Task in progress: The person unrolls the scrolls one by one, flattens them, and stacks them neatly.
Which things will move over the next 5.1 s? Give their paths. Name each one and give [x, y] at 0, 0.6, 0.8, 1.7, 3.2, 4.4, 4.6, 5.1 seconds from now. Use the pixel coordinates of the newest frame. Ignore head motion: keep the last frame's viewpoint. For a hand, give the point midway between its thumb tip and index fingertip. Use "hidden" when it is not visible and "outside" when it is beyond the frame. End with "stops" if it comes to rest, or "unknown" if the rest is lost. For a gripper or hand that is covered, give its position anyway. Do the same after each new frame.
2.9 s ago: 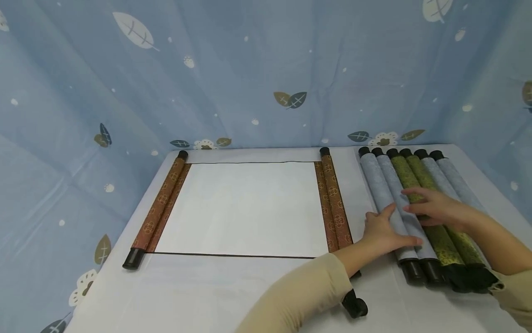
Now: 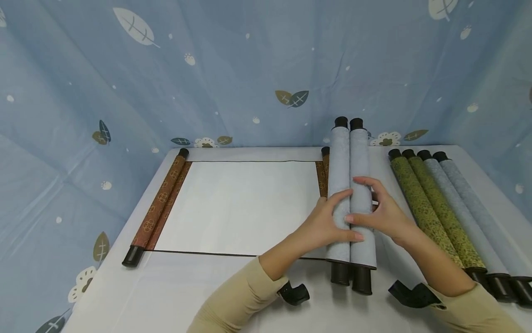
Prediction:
light blue scroll: [350, 201] [332, 201] [327, 201] [311, 203] stops
left hand: [359, 214] [337, 213] [329, 211] [306, 207] [301, 208] [302, 210] [296, 208] [294, 207]
right hand: [352, 197] [335, 196] [332, 195] [317, 197] [320, 198] [320, 199] [323, 198] [328, 197]

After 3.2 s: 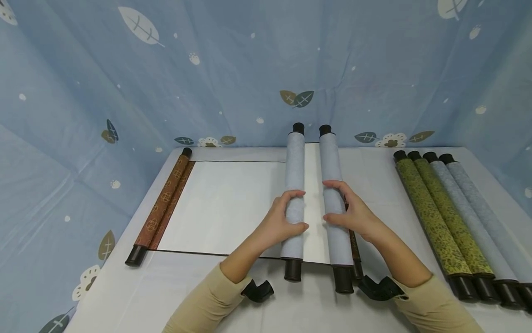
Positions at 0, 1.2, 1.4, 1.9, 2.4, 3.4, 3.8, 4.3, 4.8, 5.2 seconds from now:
left hand: [305, 210] [306, 212] [300, 210] [298, 209] [301, 203] [287, 204] [289, 207] [278, 202] [284, 207] [273, 205]
right hand: [324, 200] [324, 201] [327, 200] [332, 199] [328, 196] [337, 195] [331, 201] [341, 196] [336, 200] [344, 196]

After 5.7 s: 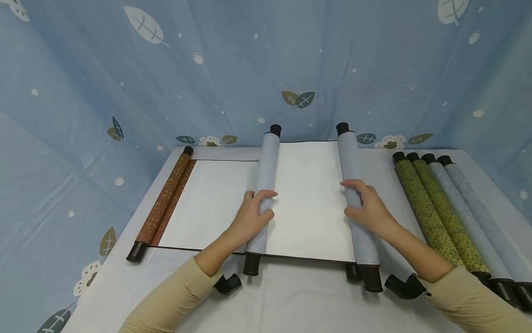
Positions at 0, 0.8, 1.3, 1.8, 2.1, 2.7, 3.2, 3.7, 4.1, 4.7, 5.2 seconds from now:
light blue scroll: [309, 200] [309, 203] [307, 199] [305, 200] [304, 200] [303, 200] [303, 200] [301, 202] [300, 201] stops
left hand: [273, 203] [264, 207] [261, 199] [256, 199] [253, 197] [253, 202] [248, 199] [248, 203] [240, 197] [230, 193] [227, 195]
right hand: [345, 195] [350, 198] [351, 193] [353, 194] [354, 192] [352, 197] [357, 194] [354, 200] [362, 195] [366, 192] [362, 190]

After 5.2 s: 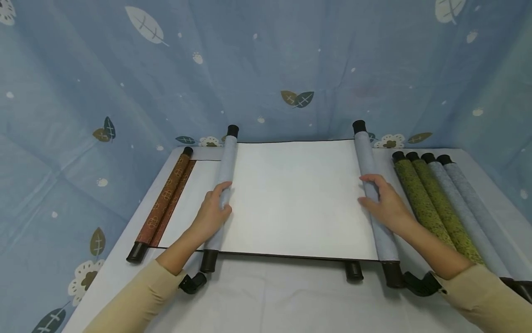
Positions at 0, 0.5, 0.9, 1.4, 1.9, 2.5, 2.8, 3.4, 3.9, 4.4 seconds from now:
left hand: [226, 195] [224, 195] [216, 191] [216, 194] [207, 193] [204, 196] [208, 198] [200, 196] stops
right hand: [361, 189] [364, 190] [366, 189] [363, 192] [370, 189] [368, 192] [367, 193] [378, 188] stops

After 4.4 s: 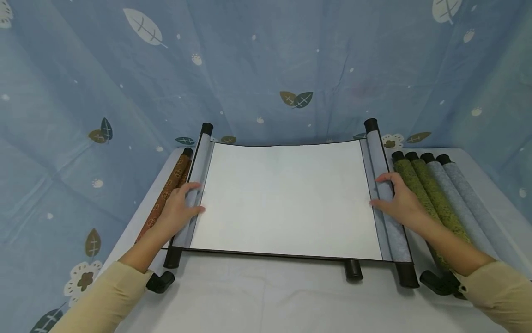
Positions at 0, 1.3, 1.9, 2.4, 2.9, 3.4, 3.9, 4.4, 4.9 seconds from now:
light blue scroll: [287, 200] [268, 200] [265, 203] stops
left hand: [196, 197] [176, 194] [175, 198] [175, 200] [176, 194] [201, 191] [231, 195] [258, 197] [289, 195]
right hand: [375, 190] [356, 189] [349, 193] [348, 197] [362, 193] [375, 192] [383, 194] [398, 198] [425, 197]

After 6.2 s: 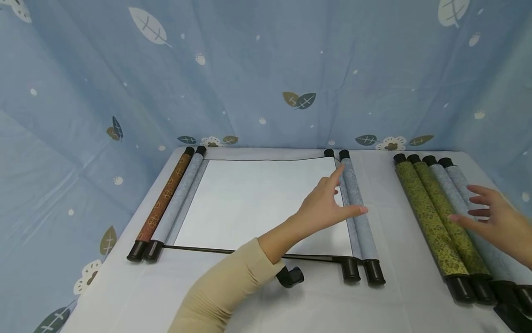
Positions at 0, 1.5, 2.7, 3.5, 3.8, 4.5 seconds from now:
green patterned scroll: [440, 218] [440, 218] [425, 225] [425, 222] [422, 222] [407, 218]
left hand: [355, 184] [413, 217] [426, 229] [430, 227] [428, 225] [416, 226]
right hand: [462, 200] [432, 207] [422, 217] [431, 217] [431, 215] [413, 212]

